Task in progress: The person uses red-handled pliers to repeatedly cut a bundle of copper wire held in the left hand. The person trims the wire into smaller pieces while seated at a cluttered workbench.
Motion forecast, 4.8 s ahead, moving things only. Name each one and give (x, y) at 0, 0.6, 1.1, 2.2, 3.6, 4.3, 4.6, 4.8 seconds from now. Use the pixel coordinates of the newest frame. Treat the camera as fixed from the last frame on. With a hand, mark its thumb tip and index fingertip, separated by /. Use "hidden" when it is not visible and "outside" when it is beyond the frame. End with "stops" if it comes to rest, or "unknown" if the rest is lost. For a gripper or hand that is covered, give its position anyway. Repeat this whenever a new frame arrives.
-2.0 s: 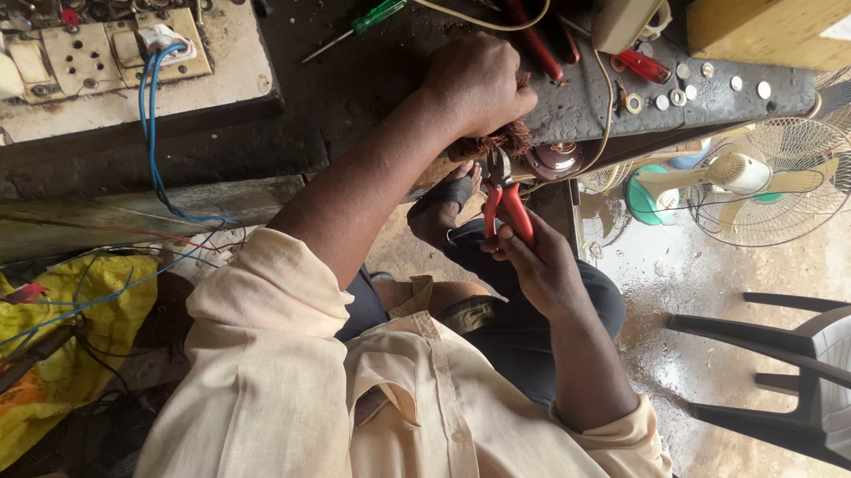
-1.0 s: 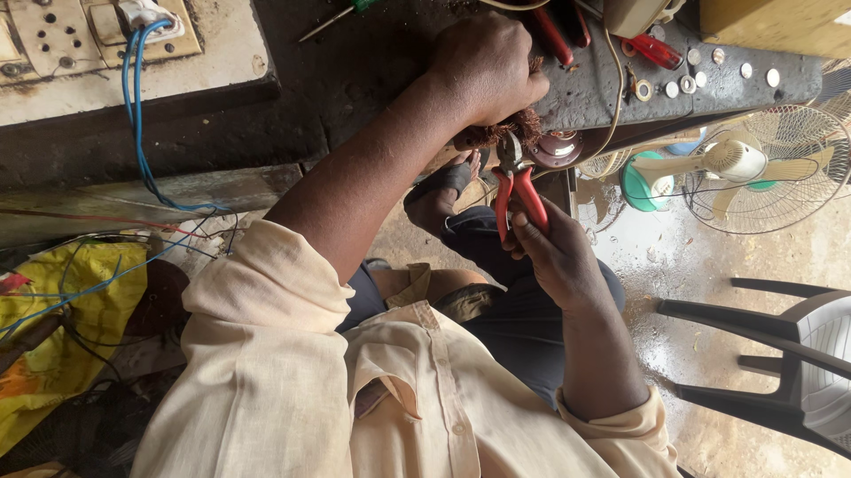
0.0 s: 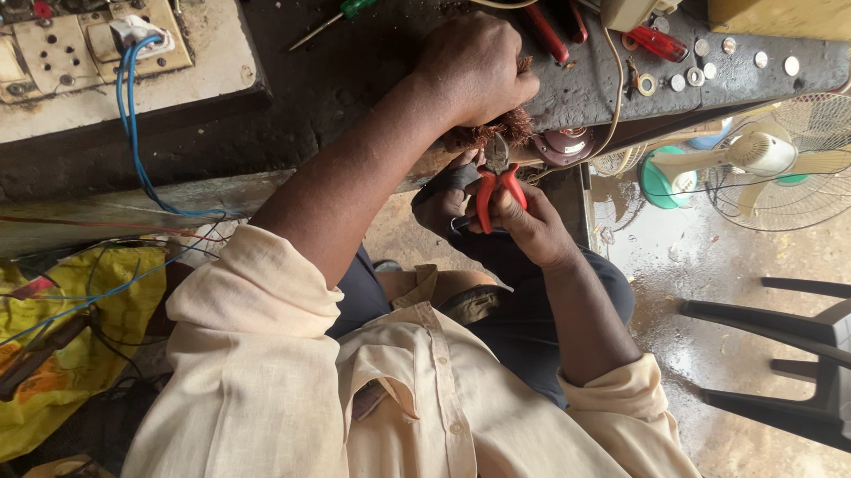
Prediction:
red-handled cutting pliers: (497, 175) (491, 179) (476, 183) (478, 169) (481, 170) (489, 161) (488, 159) (484, 167)
copper wire coil bundle: (492, 112) (487, 118) (476, 126) (480, 107) (480, 105) (485, 106) (486, 108) (478, 113)
left hand: (526, 73)/(495, 73) (520, 80)/(490, 83) (511, 85)/(489, 92) (520, 73)/(494, 73) (518, 80)/(495, 75) (519, 65)/(493, 65) (519, 71)/(497, 65) (520, 74)/(533, 43)
right hand: (504, 197)/(476, 189) (472, 214)/(462, 207) (457, 214)/(452, 198) (458, 203)/(451, 187) (469, 190)/(456, 180) (477, 170)/(458, 173) (460, 180)/(456, 174) (456, 185)/(454, 176)

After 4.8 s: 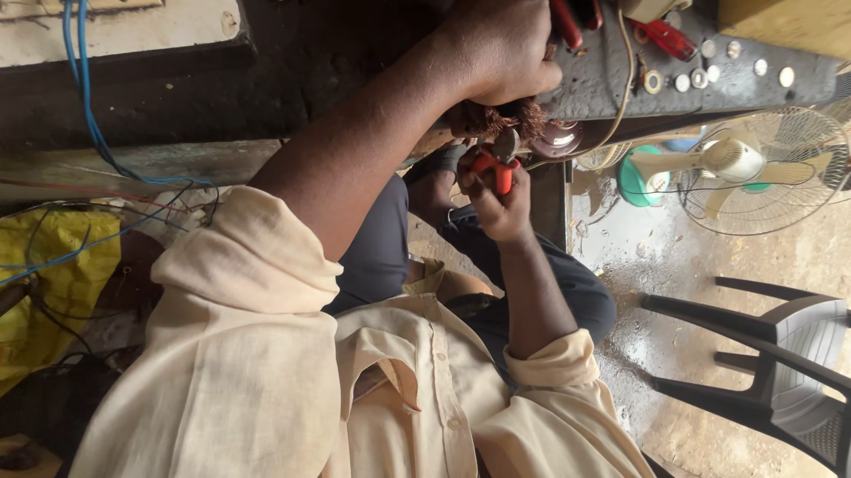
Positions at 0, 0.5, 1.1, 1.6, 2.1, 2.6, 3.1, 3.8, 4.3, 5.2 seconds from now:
red-handled cutting pliers: (500, 161) (495, 177) (479, 276) (482, 317) (481, 306) (496, 317) (530, 313) (590, 146) (585, 147) (642, 102)
copper wire coil bundle: (500, 104) (503, 120) (548, 116) (547, 124) (529, 119) (513, 117) (518, 120) (552, 107) (546, 90) (564, 97)
left hand: (550, 67)/(568, 34) (550, 88)/(522, 88) (608, 102)/(580, 83) (606, 116)/(583, 81) (587, 100)/(558, 86) (578, 103)/(544, 74) (612, 108)/(549, 76) (550, 178)/(554, 111) (534, 140)/(544, 96) (565, 162)/(572, 85)
right hand: (469, 177)/(467, 167) (461, 194)/(457, 177) (467, 287)/(462, 267) (465, 336)/(462, 318) (464, 328)/(461, 316) (470, 336)/(473, 323) (498, 322)/(529, 300) (541, 152)/(603, 123) (549, 135)/(600, 110) (573, 143)/(606, 86)

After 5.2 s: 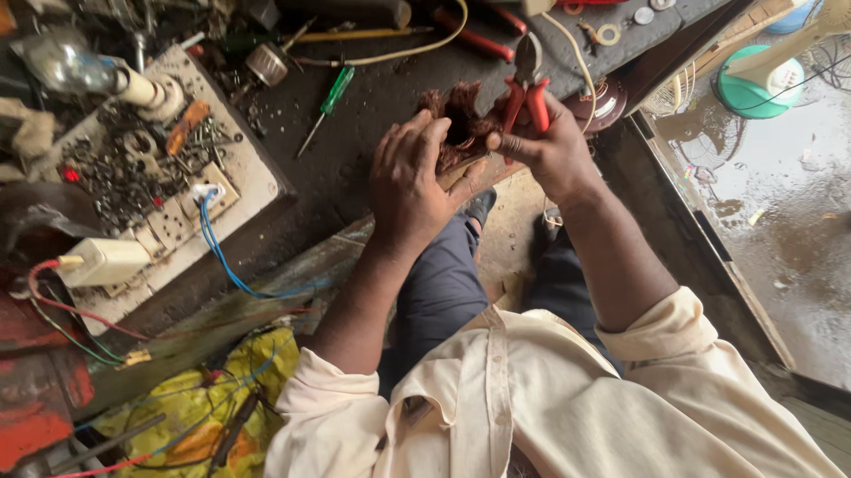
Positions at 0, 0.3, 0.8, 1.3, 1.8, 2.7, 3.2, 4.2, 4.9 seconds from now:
red-handled cutting pliers: (527, 88) (524, 92) (528, 97) (527, 98) (522, 96) (532, 259) (503, 225) (482, 199) (485, 198)
copper wire coil bundle: (459, 125) (458, 123) (463, 125) (462, 128) (454, 134) (454, 144) stops
left hand: (478, 163)/(442, 122) (473, 160)/(465, 143) (471, 168)/(472, 155) (467, 174)/(467, 155) (456, 180)/(464, 163) (467, 188)/(444, 136) (475, 188)/(453, 128) (463, 181)/(449, 160) (460, 177)/(446, 156)
right hand: (492, 144)/(502, 92) (492, 146)/(504, 91) (493, 149)/(505, 97) (493, 150)/(507, 98) (489, 143)/(499, 108) (528, 294)/(523, 273) (510, 261)/(502, 243) (497, 231)/(487, 216) (491, 232)/(494, 215)

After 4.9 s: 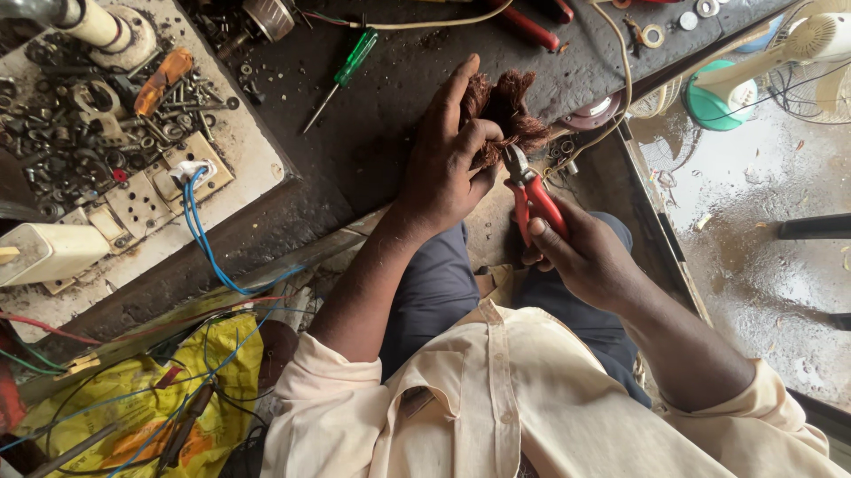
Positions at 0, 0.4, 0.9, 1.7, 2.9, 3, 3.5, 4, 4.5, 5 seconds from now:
red-handled cutting pliers: (524, 183) (527, 188) (517, 191) (523, 184) (520, 182) (524, 179) (518, 175) (516, 167) stops
left hand: (500, 158)/(495, 133) (503, 162)/(498, 136) (508, 171)/(500, 141) (565, 92)/(517, 32) (558, 72)/(516, 76) (550, 70)/(510, 71) (528, 71)/(493, 77) (517, 71)/(490, 77) stops
right hand: (533, 225)/(527, 202) (534, 228)/(522, 201) (509, 235)/(502, 236) (515, 222)/(509, 218) (519, 224)/(508, 205) (532, 213)/(510, 201) (542, 191)/(508, 189) (503, 205)/(498, 186) (505, 196)/(498, 180) (503, 194)/(498, 178)

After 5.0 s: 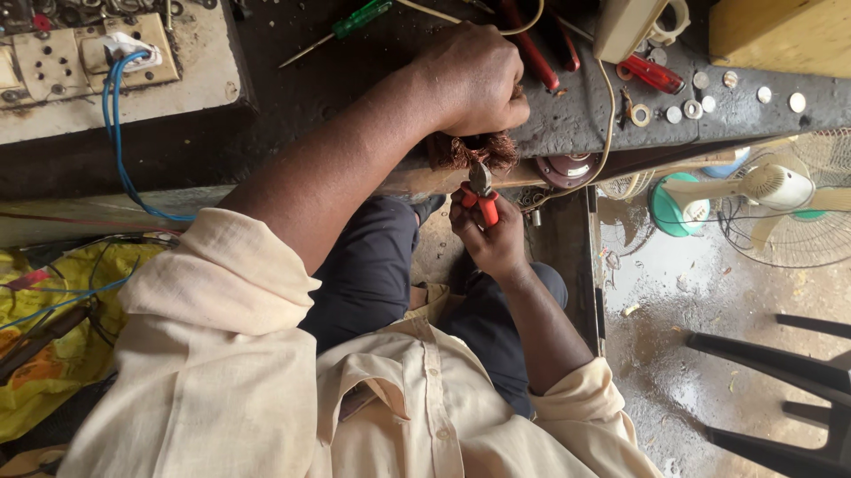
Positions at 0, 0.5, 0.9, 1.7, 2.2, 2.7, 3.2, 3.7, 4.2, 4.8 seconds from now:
red-handled cutting pliers: (481, 193) (480, 195) (475, 194) (486, 189) (478, 184) (471, 186) (470, 188) (484, 196) (517, 190) (458, 238)
left hand: (514, 99)/(485, 102) (510, 102)/(479, 107) (513, 106)/(489, 105) (522, 91)/(498, 85) (517, 91)/(502, 84) (520, 96)/(533, 69) (517, 104)/(488, 106) (516, 95)/(489, 102) (518, 89)/(489, 97) (524, 94)/(500, 88)
right hand: (458, 213)/(459, 196) (455, 209)/(457, 194) (454, 213)/(454, 197) (478, 210)/(465, 195) (448, 210)/(448, 201) (442, 210)/(441, 203) (439, 213)/(436, 201) (469, 255)/(454, 235) (543, 239)/(487, 218) (458, 278)/(449, 262)

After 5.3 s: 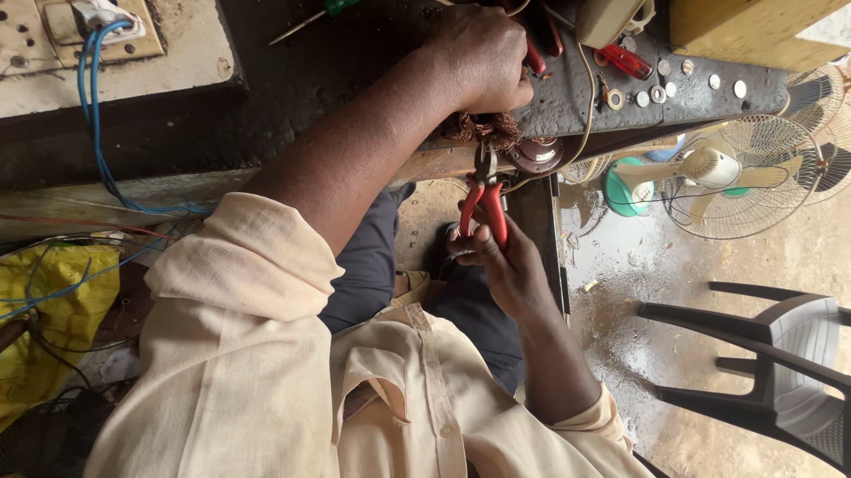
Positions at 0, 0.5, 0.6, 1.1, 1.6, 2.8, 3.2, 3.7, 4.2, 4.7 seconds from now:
red-handled cutting pliers: (485, 182) (487, 175) (488, 178) (478, 172) (465, 178) (468, 224) (482, 198) (487, 176) (489, 172) (474, 178)
left hand: (518, 83)/(491, 81) (522, 83)/(499, 77) (522, 84)/(498, 80) (518, 83)/(497, 82) (515, 86)/(518, 67) (523, 77)/(491, 81) (524, 75)/(497, 72) (518, 72)/(521, 68) stops
right hand: (481, 229)/(472, 204) (486, 219)/(469, 213) (485, 219)/(471, 211) (454, 210)/(442, 192) (434, 208)/(439, 196) (449, 243)/(448, 218) (472, 232)/(472, 195) (476, 210)/(472, 191) (482, 205)/(477, 192) (454, 210)/(448, 198)

